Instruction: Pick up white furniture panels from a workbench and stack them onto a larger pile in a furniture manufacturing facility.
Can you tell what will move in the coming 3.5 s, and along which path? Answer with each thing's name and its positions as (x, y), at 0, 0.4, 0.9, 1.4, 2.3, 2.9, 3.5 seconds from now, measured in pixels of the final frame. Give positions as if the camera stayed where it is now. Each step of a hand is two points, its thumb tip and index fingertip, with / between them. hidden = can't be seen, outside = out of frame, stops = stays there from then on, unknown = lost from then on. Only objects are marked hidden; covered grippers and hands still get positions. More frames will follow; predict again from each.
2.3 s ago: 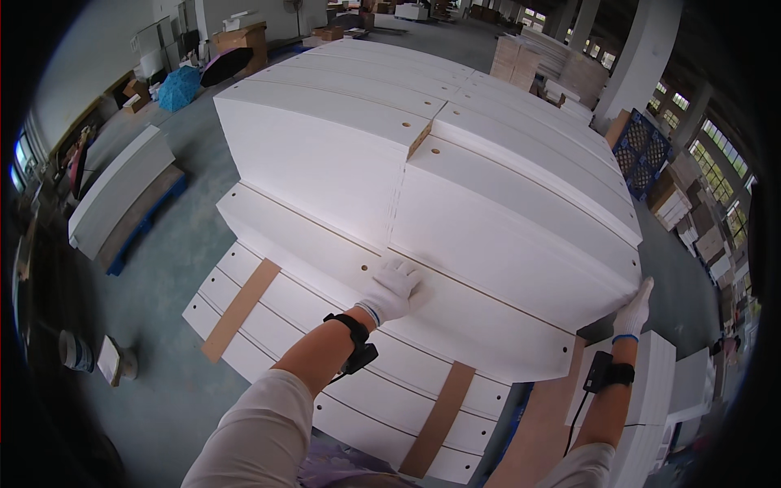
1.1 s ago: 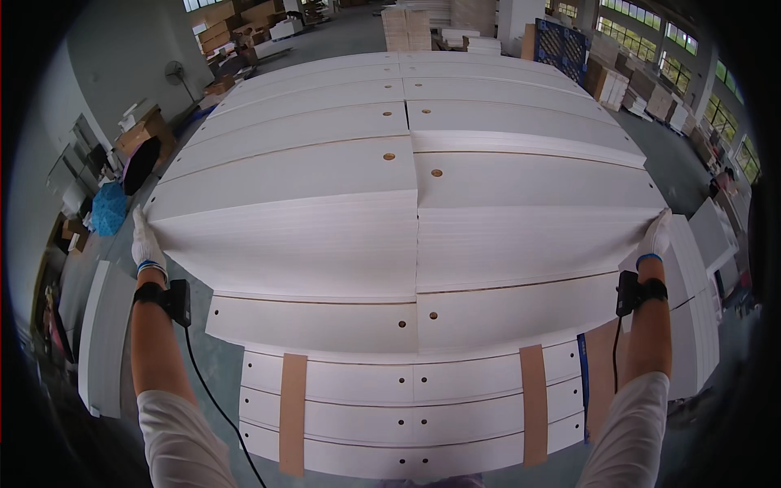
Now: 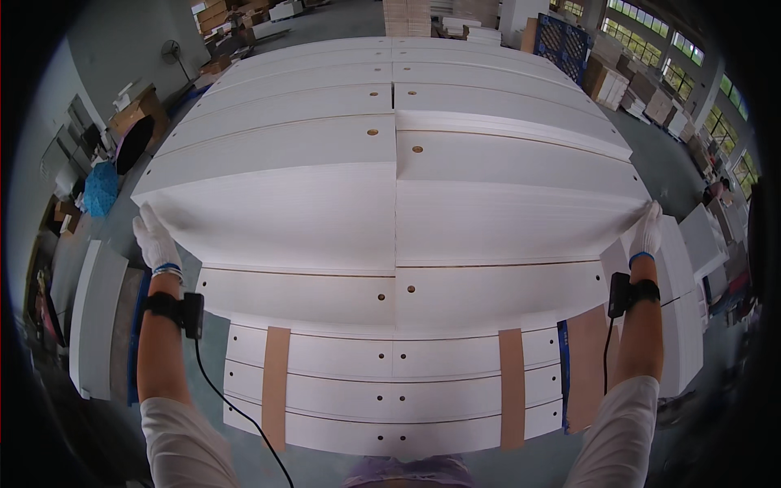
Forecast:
left hand: (145, 204)/(138, 217) (303, 299)/(280, 275) (451, 296)/(446, 289) (450, 296)/(442, 294) stops
right hand: (653, 200)/(649, 204) (644, 188)/(642, 188) (647, 205)/(636, 199) (633, 205)/(630, 197) (647, 211)/(639, 216) (633, 211)/(629, 228) (623, 284)/(615, 304)

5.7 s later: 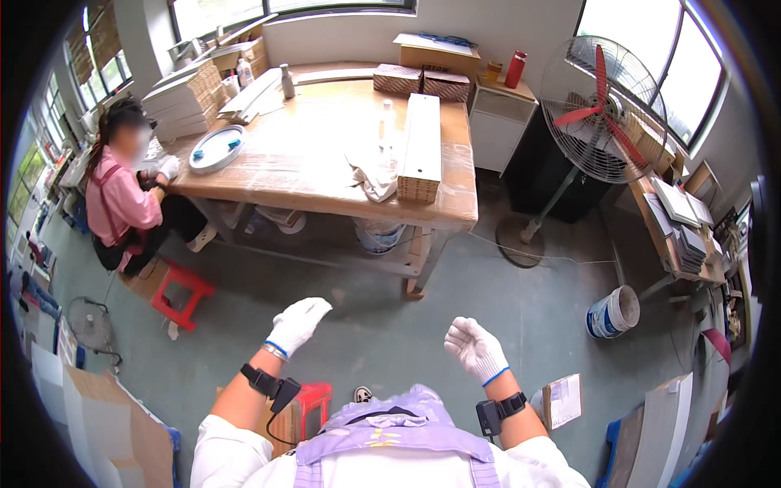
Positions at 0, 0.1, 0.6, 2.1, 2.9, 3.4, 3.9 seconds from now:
white grooved furniture panel: (422, 134) (422, 134) (430, 124) (390, 349) hidden hidden hidden
left hand: (326, 317)/(324, 312) (351, 277)/(349, 276) (401, 178)/(392, 187) (369, 417)/(360, 410) outside unknown
right hand: (469, 320)/(463, 329) (468, 293)/(459, 298) (448, 183)/(448, 185) (408, 282)/(396, 293) outside unknown

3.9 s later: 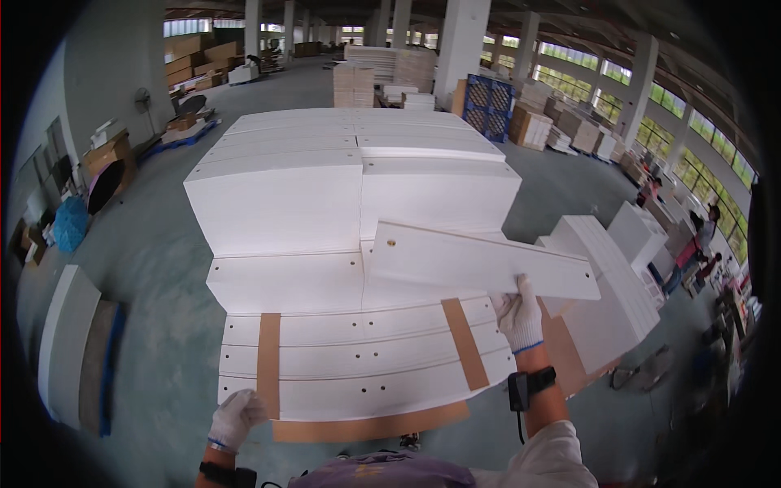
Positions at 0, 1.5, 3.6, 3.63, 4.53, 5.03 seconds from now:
white grooved furniture panel: (491, 265) (445, 162) (434, 166) stops
left hand: (243, 394)/(254, 396) (255, 416)/(262, 423) (409, 279)/(394, 259) (408, 277)/(394, 257) (353, 137)/(343, 144) (355, 136)/(346, 146)
right hand: (523, 279)/(514, 270) (459, 165)/(451, 177) (505, 157)/(506, 160) (505, 158)/(506, 161) (501, 154)/(511, 163) (501, 153)/(514, 159)

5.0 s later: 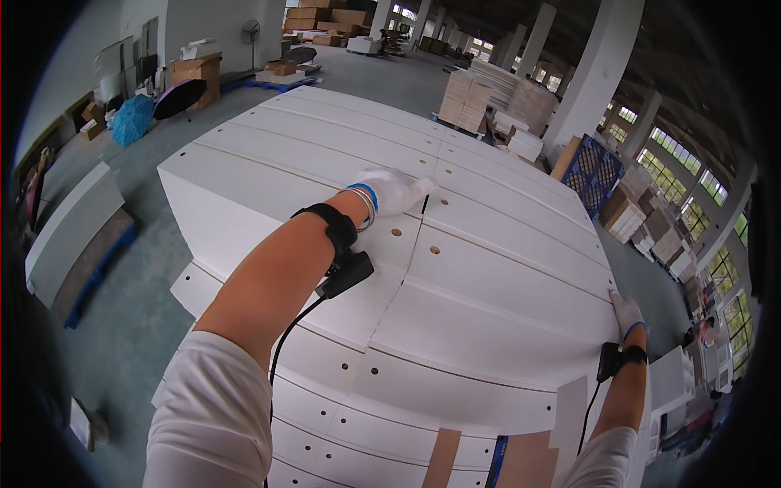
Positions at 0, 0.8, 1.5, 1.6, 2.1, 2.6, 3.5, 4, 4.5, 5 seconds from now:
left hand: (428, 185)/(410, 191) (424, 197)/(423, 191) (422, 196)/(413, 186) (417, 191)/(409, 183) (478, 373)/(504, 342) (452, 426)/(480, 396) (456, 427)/(481, 398) (445, 453)/(467, 422) (179, 370)/(169, 339) (169, 329)/(166, 306)
right hand: (614, 290)/(622, 299) (615, 290)/(610, 303) (614, 290)/(612, 303) (613, 290)/(612, 303) (635, 297)/(621, 308) (608, 340)/(592, 330) (625, 341)/(613, 325) (513, 402)/(516, 386) (301, 339)/(309, 320) (261, 343)/(263, 310)

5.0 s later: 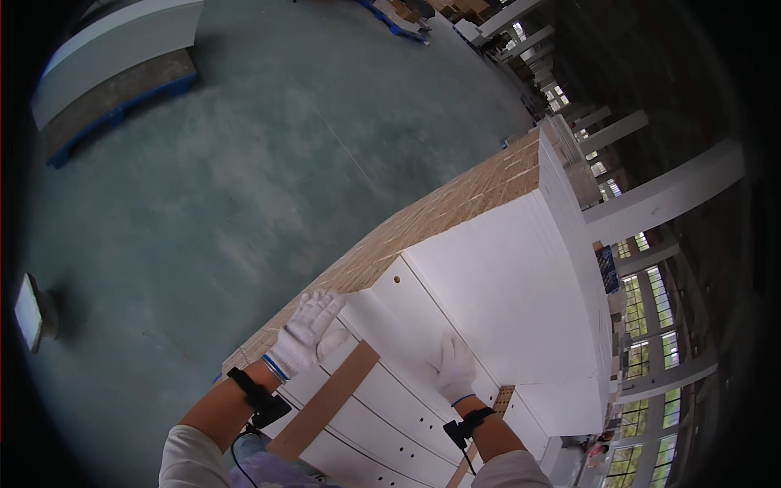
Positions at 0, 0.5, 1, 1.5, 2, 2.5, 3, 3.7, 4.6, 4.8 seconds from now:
left hand: (343, 338)/(336, 298) (379, 284)/(384, 261) (507, 150)/(495, 152) (525, 157)/(495, 171) (489, 159)/(481, 158) (449, 113)/(442, 124) (395, 406)/(371, 345) outside/(419, 482) unknown
right hand: (425, 362)/(446, 335) (423, 371)/(446, 341) (415, 370)/(439, 343) (415, 370)/(439, 343) (413, 369)/(438, 341) (413, 362)/(436, 335) (439, 392)/(458, 364) outside unknown

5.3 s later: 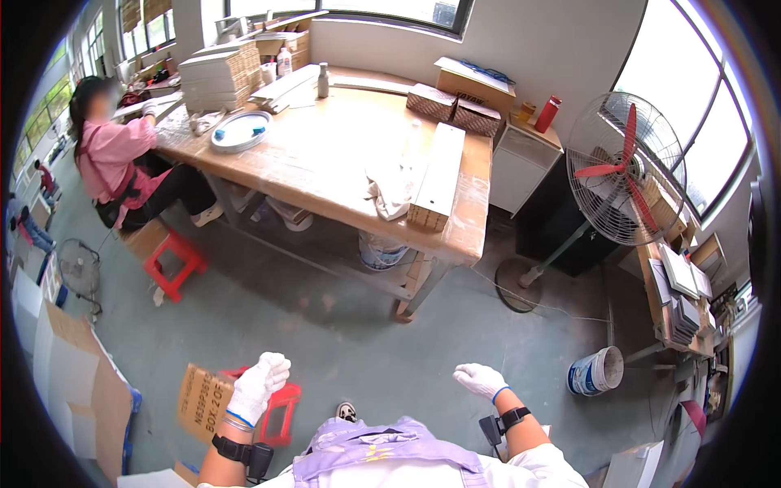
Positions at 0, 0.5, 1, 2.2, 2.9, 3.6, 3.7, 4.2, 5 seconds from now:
small stack of white panels: (438, 174) (438, 174) (437, 177) (439, 235) (446, 274) (443, 277) (442, 279) (429, 387) outside
left hand: (265, 354)/(277, 366) (382, 263)/(388, 269) (423, 219)/(420, 226) (419, 256)/(404, 277) (435, 308)/(425, 312) (427, 313)/(420, 313) (427, 314)/(420, 312) (441, 449)/(423, 443) outside
right hand: (457, 376)/(458, 374) (484, 204)/(485, 214) (455, 131)/(454, 144) (486, 173)/(481, 170) (425, 193)/(413, 199) (422, 216)/(410, 224) (422, 221)/(409, 229) (403, 299)/(389, 306) (247, 450)/(252, 449)

